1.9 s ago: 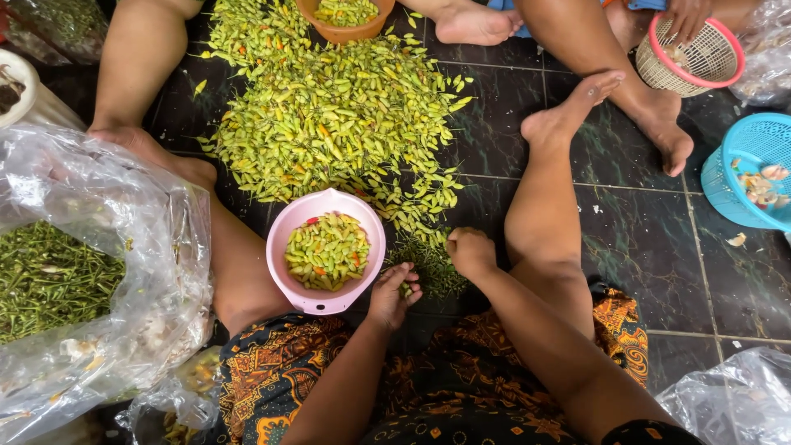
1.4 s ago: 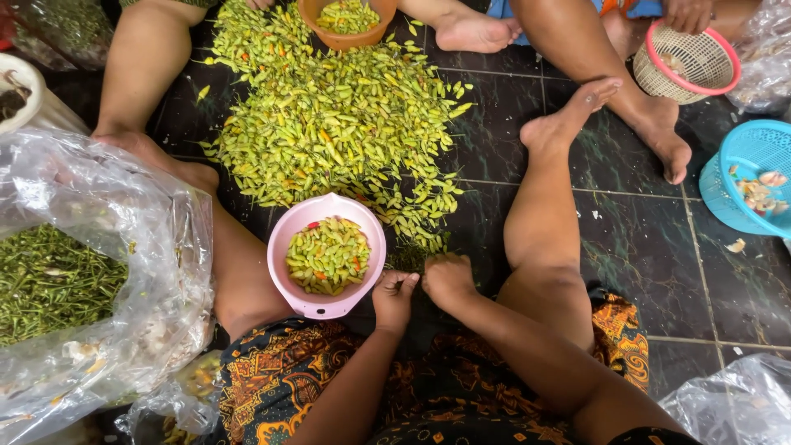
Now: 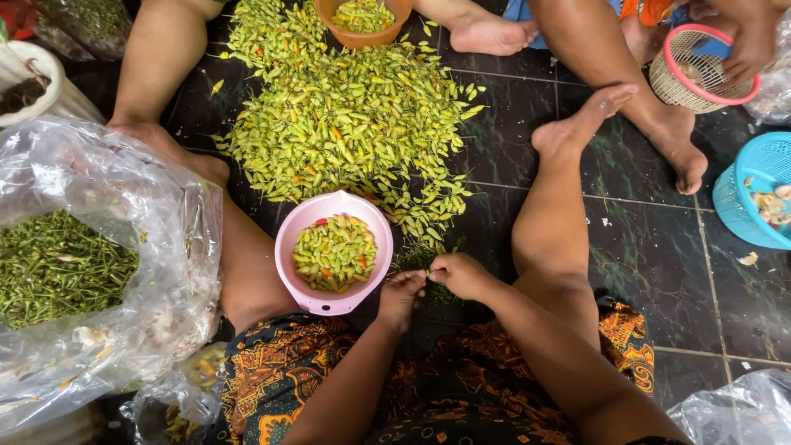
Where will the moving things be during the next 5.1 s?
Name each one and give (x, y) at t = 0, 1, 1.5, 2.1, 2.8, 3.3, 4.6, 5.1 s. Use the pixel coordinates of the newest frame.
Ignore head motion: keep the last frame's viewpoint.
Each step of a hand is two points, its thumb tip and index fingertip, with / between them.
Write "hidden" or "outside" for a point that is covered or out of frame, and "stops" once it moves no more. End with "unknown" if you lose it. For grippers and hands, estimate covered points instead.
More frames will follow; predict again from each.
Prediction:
left hand: (424, 271)/(422, 274) (398, 257)/(420, 266) (412, 270)/(417, 278) (398, 265)/(409, 286) (417, 266)/(419, 275) (412, 277)/(414, 283) (412, 271)/(416, 274) (395, 263)/(412, 267)
right hand: (432, 278)/(434, 277) (428, 252)/(423, 250) (431, 242)/(433, 239) (429, 254)/(428, 250) (425, 274)/(426, 272) (407, 273)/(413, 267) (424, 243)/(418, 241) (409, 266)/(415, 266)

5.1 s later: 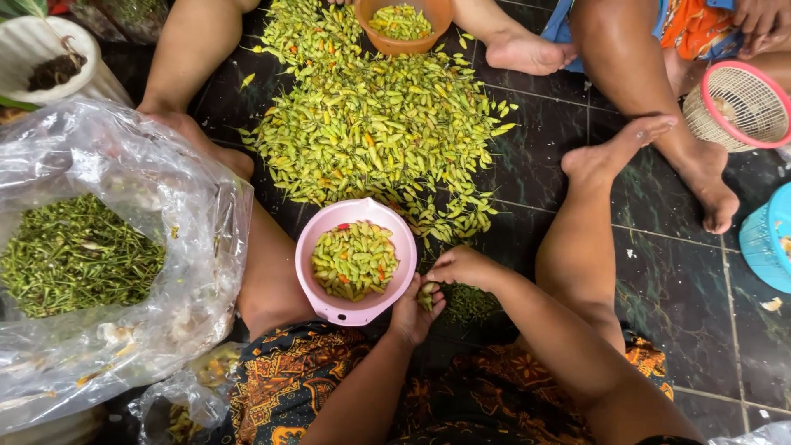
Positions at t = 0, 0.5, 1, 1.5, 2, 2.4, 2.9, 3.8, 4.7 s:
left hand: (414, 272)/(430, 277) (424, 279)/(434, 282) (442, 283)/(446, 305) (384, 237)/(376, 247) (478, 326)/(473, 324) (447, 301)/(442, 301) (438, 313)/(442, 307) (438, 289)/(434, 292) (450, 283)/(445, 284)
right hand: (429, 276)/(434, 276) (439, 242)/(440, 233) (448, 307)/(449, 308) (467, 275)/(472, 271) (470, 279)/(471, 274) (460, 315)/(454, 312) (472, 270)/(474, 265) (447, 302)/(450, 303) (458, 293)/(454, 286)

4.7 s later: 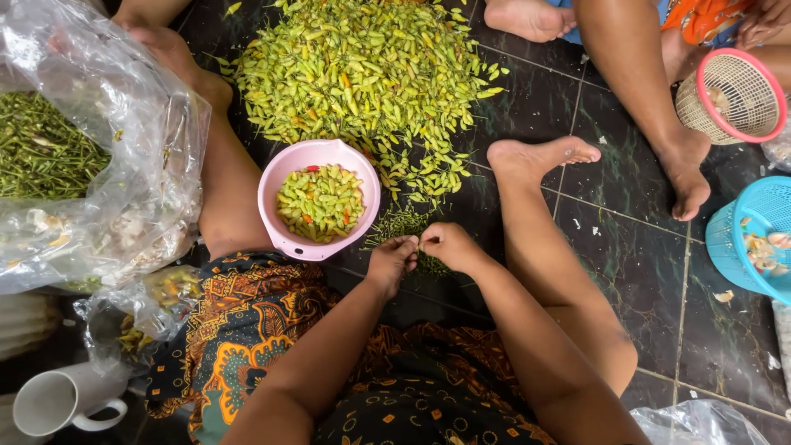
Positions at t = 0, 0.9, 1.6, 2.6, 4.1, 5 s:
handful of green chili peppers: hidden hidden hidden hidden (437, 253) (417, 256)
left hand: (416, 238)/(413, 240) (398, 244)/(401, 242) (395, 238)/(407, 250) (362, 209)/(355, 186) (421, 246)/(424, 244) (393, 251)/(400, 248)
right hand: (423, 250)/(420, 243) (437, 232)/(433, 229) (411, 249)/(410, 243) (436, 230)/(432, 225) (431, 237)/(433, 235) (421, 249)/(424, 243)

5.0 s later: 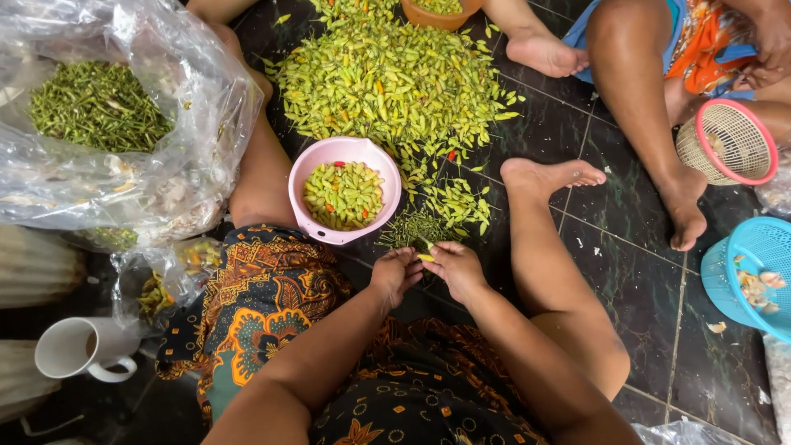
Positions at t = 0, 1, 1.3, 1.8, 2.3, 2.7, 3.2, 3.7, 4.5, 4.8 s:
left hand: (405, 250)/(411, 249) (423, 247)/(422, 248) (430, 261)/(426, 260) (425, 254)/(424, 260) (406, 243)/(410, 250) (403, 242)/(409, 251) (427, 260)/(426, 259) (390, 248)/(389, 247) (427, 259)/(430, 254) (428, 254)/(437, 249)
right hand: (432, 248)/(435, 245) (426, 250)/(424, 258) (425, 257)/(423, 256) (431, 265)/(430, 258) (431, 261)/(428, 256) (413, 270)/(418, 266) (434, 263)/(433, 264) (461, 248)/(461, 246) (474, 237)/(472, 233) (470, 239)/(471, 236)

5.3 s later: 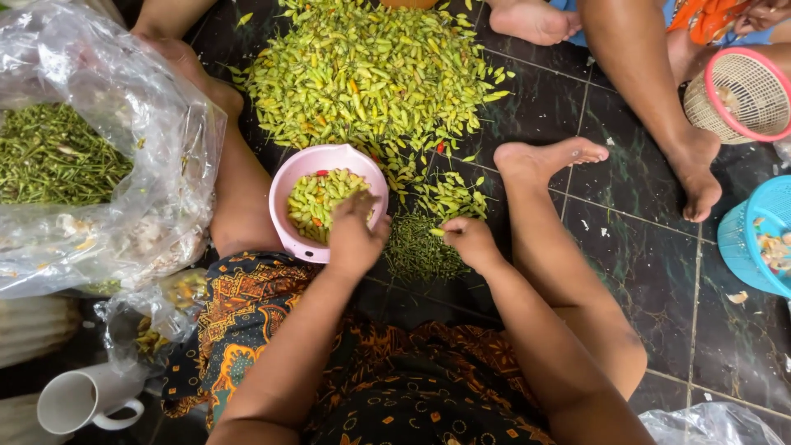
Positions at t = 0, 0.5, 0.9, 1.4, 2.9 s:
green chili pepper: (438, 231) (417, 258) (412, 253) hidden hidden
left hand: (386, 219)/(380, 199) (411, 244)/(413, 246) (412, 252)/(416, 244) (393, 226)/(410, 245) (406, 232)/(404, 251)
right hand: (446, 236)/(444, 229) (426, 260)/(425, 263) (460, 210)/(474, 203) (411, 247)/(410, 244) (420, 255)/(417, 261)

